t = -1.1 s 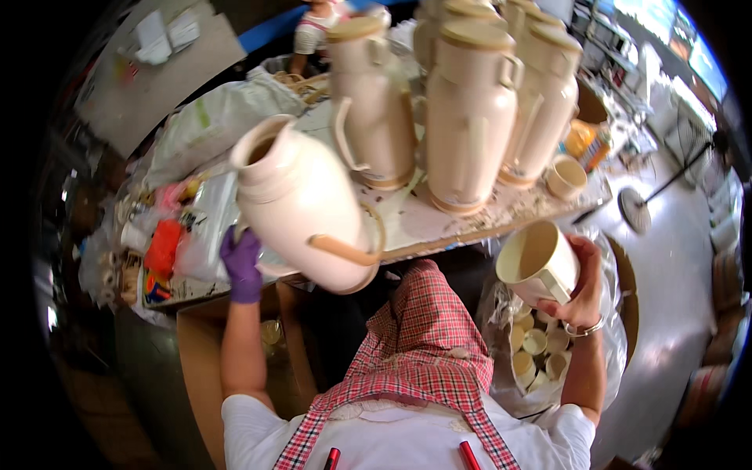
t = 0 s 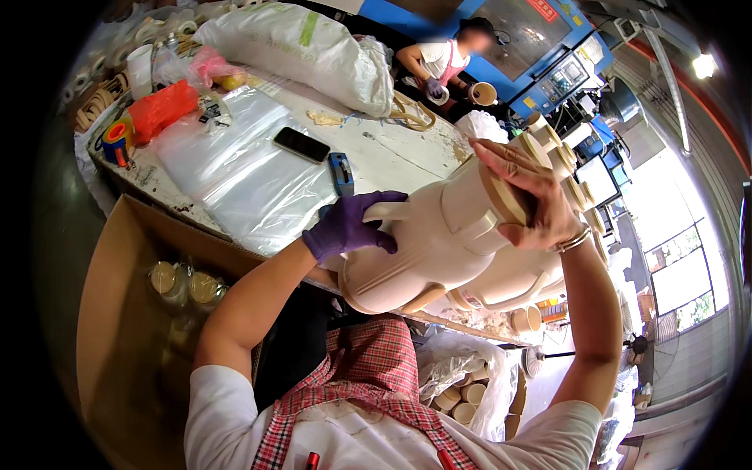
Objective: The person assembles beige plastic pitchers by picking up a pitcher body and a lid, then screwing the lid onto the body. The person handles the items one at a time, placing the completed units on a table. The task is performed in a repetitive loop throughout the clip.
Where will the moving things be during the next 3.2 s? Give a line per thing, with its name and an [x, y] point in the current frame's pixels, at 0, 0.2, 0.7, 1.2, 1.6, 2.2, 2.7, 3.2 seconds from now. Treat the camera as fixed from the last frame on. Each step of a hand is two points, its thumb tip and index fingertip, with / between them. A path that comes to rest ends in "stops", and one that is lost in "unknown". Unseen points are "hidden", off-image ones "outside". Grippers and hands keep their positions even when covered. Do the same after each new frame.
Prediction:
beige plastic pitcher body: [411, 248] [420, 253] [397, 312] [433, 288] [458, 204] [477, 208] stops
beige cup-shaped pitcher lid: [489, 199] [494, 203] [504, 272] [539, 228] [522, 165] [530, 165] stops
left hand: [393, 250]/[403, 195] [406, 263]/[401, 211] [362, 311]/[369, 257] [427, 320]/[416, 266] [469, 244]/[464, 205] [206, 306]/[203, 294] [278, 335]/[277, 323] [278, 324]/[277, 313]
right hand: [509, 228]/[482, 147] [505, 221]/[490, 146] [556, 286]/[501, 183] [489, 256]/[576, 211] [472, 256]/[516, 223] [380, 343]/[380, 337] [295, 161]/[308, 141] [289, 177]/[308, 146]

